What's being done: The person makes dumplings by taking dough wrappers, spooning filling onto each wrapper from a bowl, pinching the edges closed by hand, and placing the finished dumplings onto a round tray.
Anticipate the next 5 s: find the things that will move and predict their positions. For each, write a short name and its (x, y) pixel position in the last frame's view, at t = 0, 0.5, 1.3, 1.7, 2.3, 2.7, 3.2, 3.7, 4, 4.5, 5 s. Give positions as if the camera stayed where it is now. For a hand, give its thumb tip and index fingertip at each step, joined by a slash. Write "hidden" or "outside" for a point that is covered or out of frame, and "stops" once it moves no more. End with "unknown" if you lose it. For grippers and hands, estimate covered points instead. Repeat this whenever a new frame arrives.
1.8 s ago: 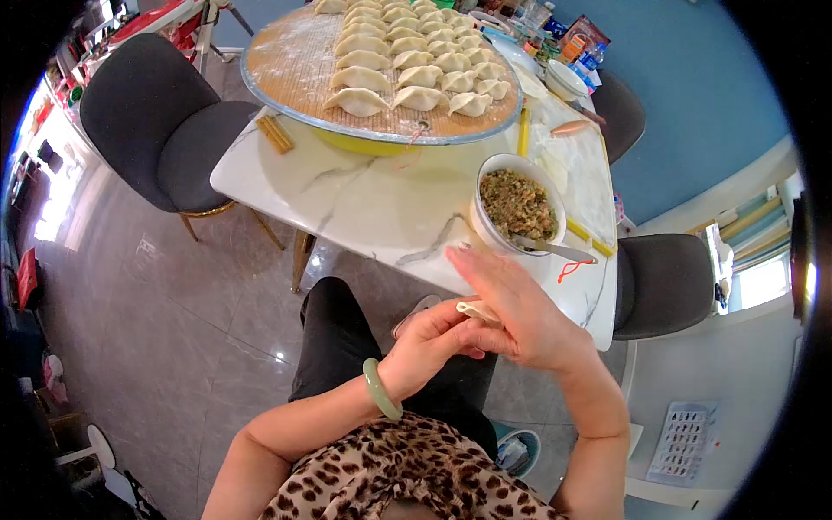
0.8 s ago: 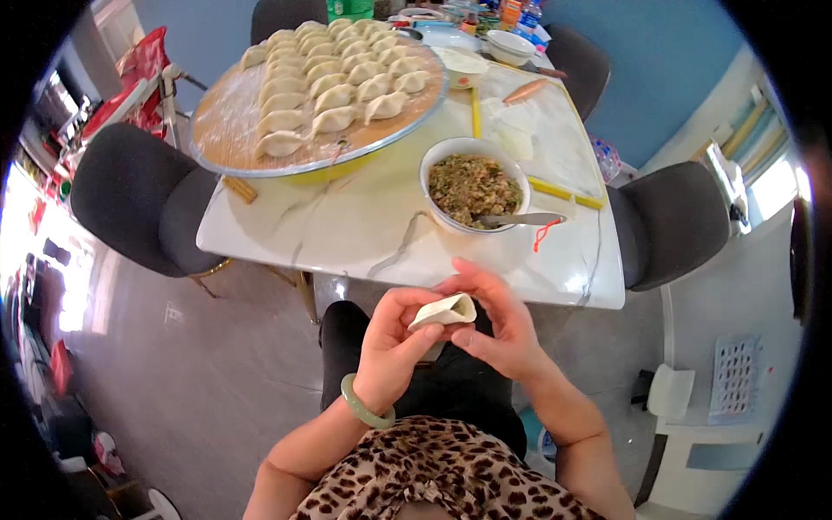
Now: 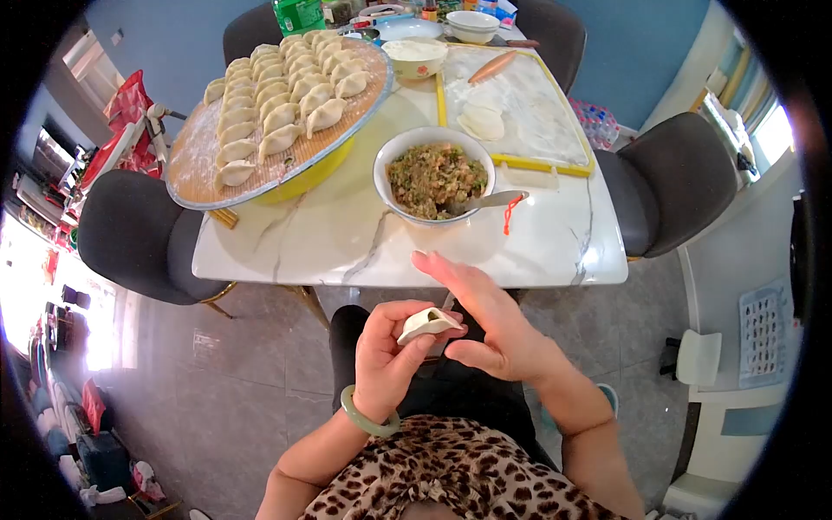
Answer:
folded dumpling: (428, 325) (422, 330) (424, 316) (435, 303) (434, 333) (423, 320) (425, 349) (394, 306) (399, 308) (204, 257) (215, 80)
left hand: (426, 315)/(415, 284) (424, 318)/(414, 289) (419, 299)/(426, 271) (402, 267)/(428, 265) (400, 286)/(424, 291) (396, 276)/(423, 292) (396, 300)/(417, 307) (345, 278)/(380, 280) (349, 291)/(366, 275) (191, 254)/(199, 232) (209, 77)/(210, 74)
right hand: (427, 325)/(419, 246) (418, 327)/(398, 278) (417, 286)/(388, 230) (443, 248)/(396, 230) (415, 289)/(390, 286) (416, 273)/(386, 272) (415, 302)/(384, 289) (399, 295)/(395, 264) (392, 301)/(386, 270) (378, 294)/(368, 278) (398, 308)/(389, 300)

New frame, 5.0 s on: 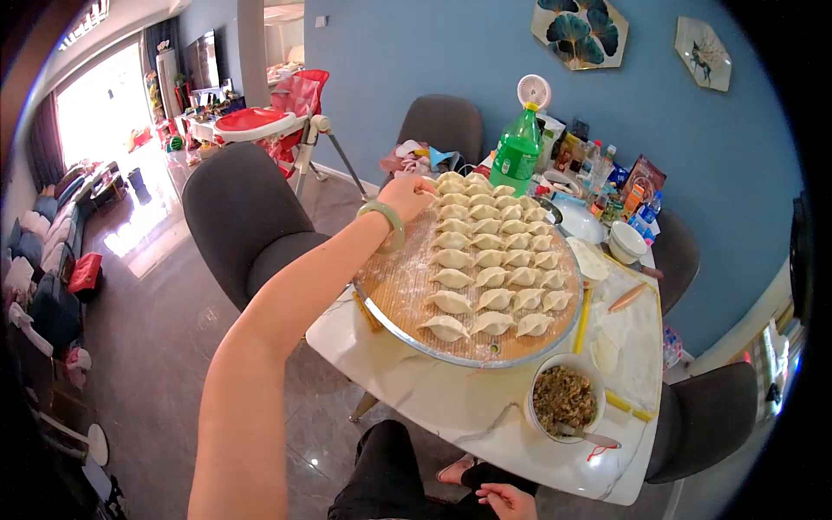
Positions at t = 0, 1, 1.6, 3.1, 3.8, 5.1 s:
folded dumpling: (426, 192) (412, 205) stops
round dough wrapper for a dumpling: (605, 351) (605, 351) (586, 351) (472, 486) (491, 462) (505, 452)
metal spoon with red string: (591, 438) (591, 438) (591, 438) (572, 429) (573, 418) (565, 419)
left hand: (418, 179)/(418, 174) (385, 161)/(388, 153) (448, 382)/(461, 389) (473, 445)/(491, 444) (494, 422)/(510, 431) (502, 414)/(523, 416)
right hand: (472, 479)/(466, 469) (630, 371)/(627, 375) (602, 320)/(602, 319) (581, 412)/(573, 400) (584, 418)/(579, 409) (598, 417)/(587, 411)

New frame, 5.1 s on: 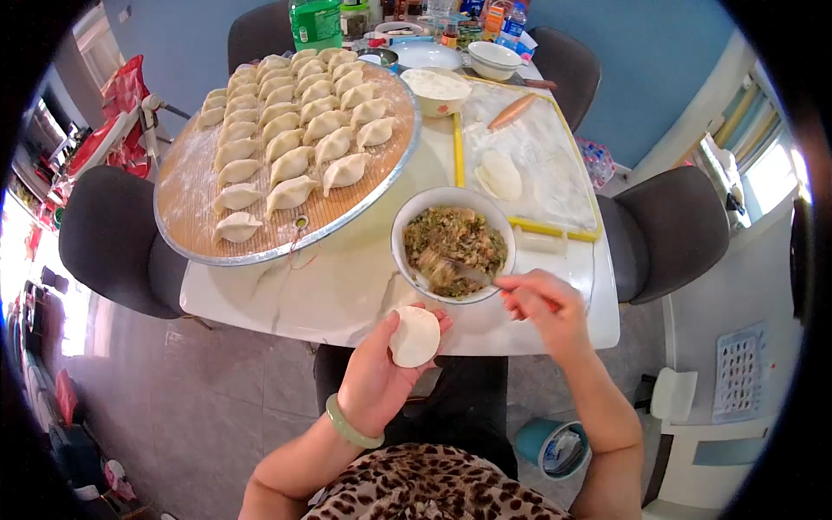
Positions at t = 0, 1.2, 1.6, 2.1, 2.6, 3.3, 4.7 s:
round dough wrapper for a dumpling: (415, 337) (413, 335) (411, 340) (413, 354) (416, 357) (415, 359) (413, 367)
metal spoon with red string: (471, 274) (461, 326) (437, 364) (433, 382) (448, 368) (433, 369) (446, 371)
left hand: (381, 294)/(414, 286) (365, 292)/(407, 281) (359, 303)/(398, 289) (357, 316)/(402, 306) (360, 316)/(410, 308) (362, 315)/(411, 306) (374, 330)/(411, 316)
right hand: (518, 260)/(500, 255) (510, 312)/(485, 309) (456, 375)/(451, 359) (465, 397)/(452, 386) (480, 396)/(468, 380) (467, 385)/(451, 375) (488, 348)/(473, 347)

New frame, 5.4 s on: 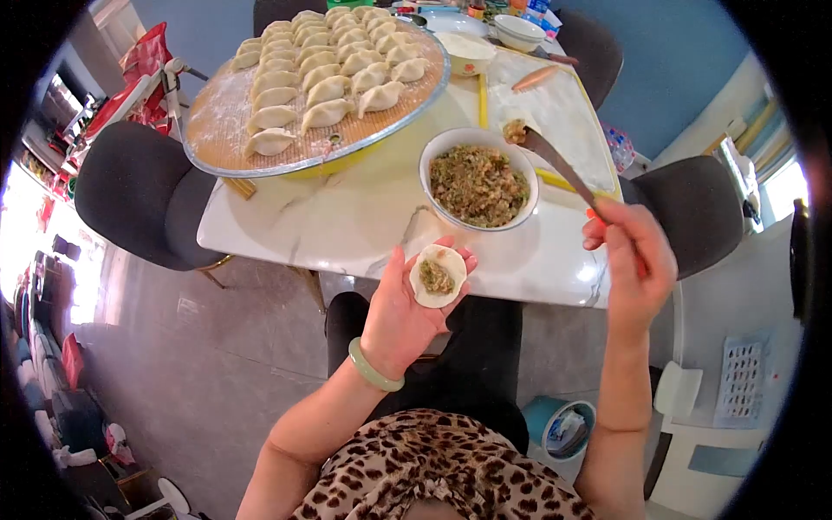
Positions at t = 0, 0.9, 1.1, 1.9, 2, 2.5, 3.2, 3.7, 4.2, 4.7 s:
round dough wrapper for a dumpling: (438, 276) (439, 281) (436, 275) (429, 274) (429, 277) (438, 281) (463, 294) (465, 331) (458, 337) (457, 340)
metal spoon with red string: (562, 166) (485, 275) (494, 264) (473, 290) (481, 276) (519, 215) (521, 224) stops
left hand: (386, 227)/(438, 221) (392, 225)/(448, 230) (395, 227)/(443, 227) (380, 229)/(428, 221) (381, 228)/(428, 220) (395, 232)/(443, 232) (416, 242)/(467, 237) (426, 281)/(467, 283) (465, 337)/(473, 287) (450, 338)/(457, 260)
right hand: (601, 209)/(594, 184) (523, 246)/(508, 247) (542, 238)/(523, 238) (509, 273)/(491, 271) (525, 267)/(508, 263) (560, 203)/(542, 202) (473, 313)/(474, 299) (474, 334)/(480, 326) (465, 315)/(472, 300) (460, 322)/(465, 305)

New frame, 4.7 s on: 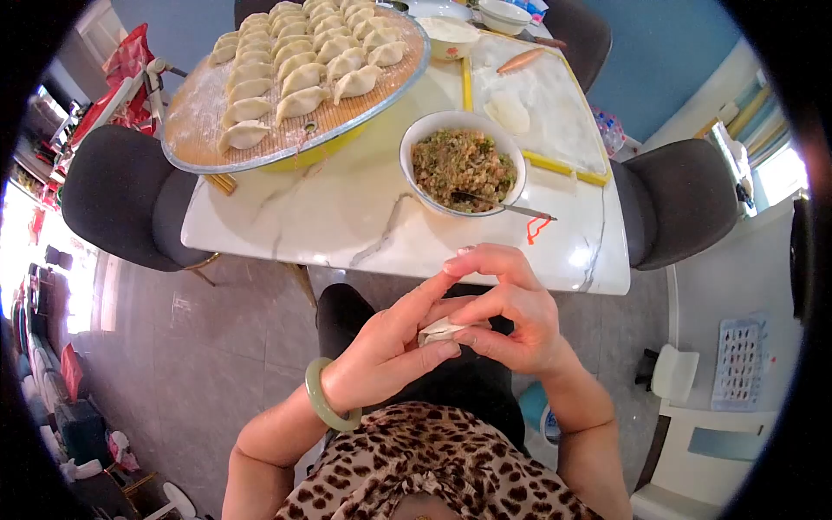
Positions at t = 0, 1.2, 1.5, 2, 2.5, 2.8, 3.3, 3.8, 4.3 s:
round dough wrapper for a dumpling: (445, 333) (426, 297) (415, 303) (418, 304) (422, 305) (418, 307) (419, 307) (446, 326) (455, 331)
left hand: (437, 331)/(442, 249) (410, 282)/(429, 254) (415, 296)/(430, 285) (409, 300)/(426, 289) (402, 290)/(424, 283) (401, 293)/(421, 283) (407, 303)/(400, 268) (437, 316)/(434, 276) (449, 321)/(446, 286)
right hand: (447, 314)/(450, 296) (403, 284)/(392, 224) (400, 301)/(386, 259) (390, 309)/(371, 267) (389, 294)/(367, 261) (391, 313)/(352, 269) (420, 314)/(426, 234) (453, 315)/(447, 271) (454, 334)/(452, 243)

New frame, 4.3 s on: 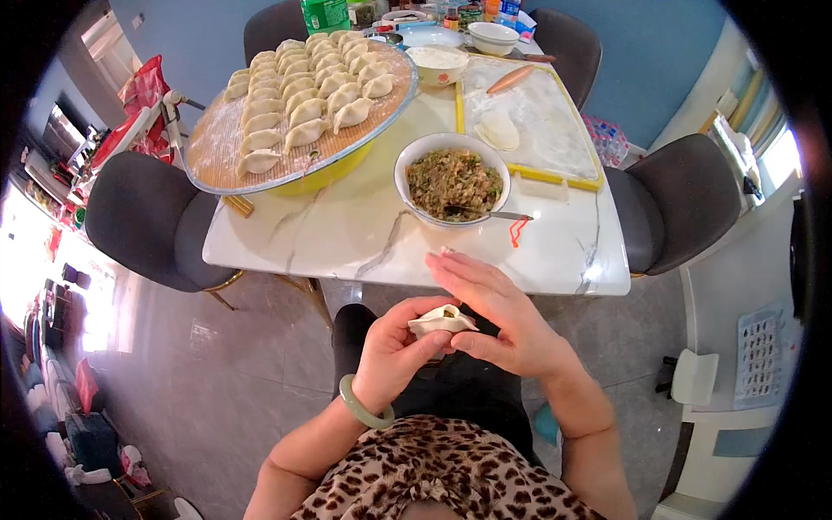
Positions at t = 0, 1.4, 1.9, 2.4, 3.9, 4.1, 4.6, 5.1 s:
round dough wrapper for a dumpling: (442, 321) (453, 301) (445, 312) (441, 323) (408, 310) (366, 302) (235, 97) (254, 95)
left hand: (436, 312)/(435, 282) (427, 273)/(452, 266) (418, 264)/(439, 274) (412, 279)/(431, 292) (383, 305)/(383, 269) (335, 289)/(343, 266) (209, 78)/(213, 74) (230, 77)/(229, 76)
right hand: (439, 322)/(433, 240) (474, 261)/(427, 221) (435, 269)/(402, 259) (437, 274)/(403, 267) (388, 308)/(384, 262) (363, 305)/(354, 258) (412, 314)/(408, 301) (440, 296)/(436, 287)

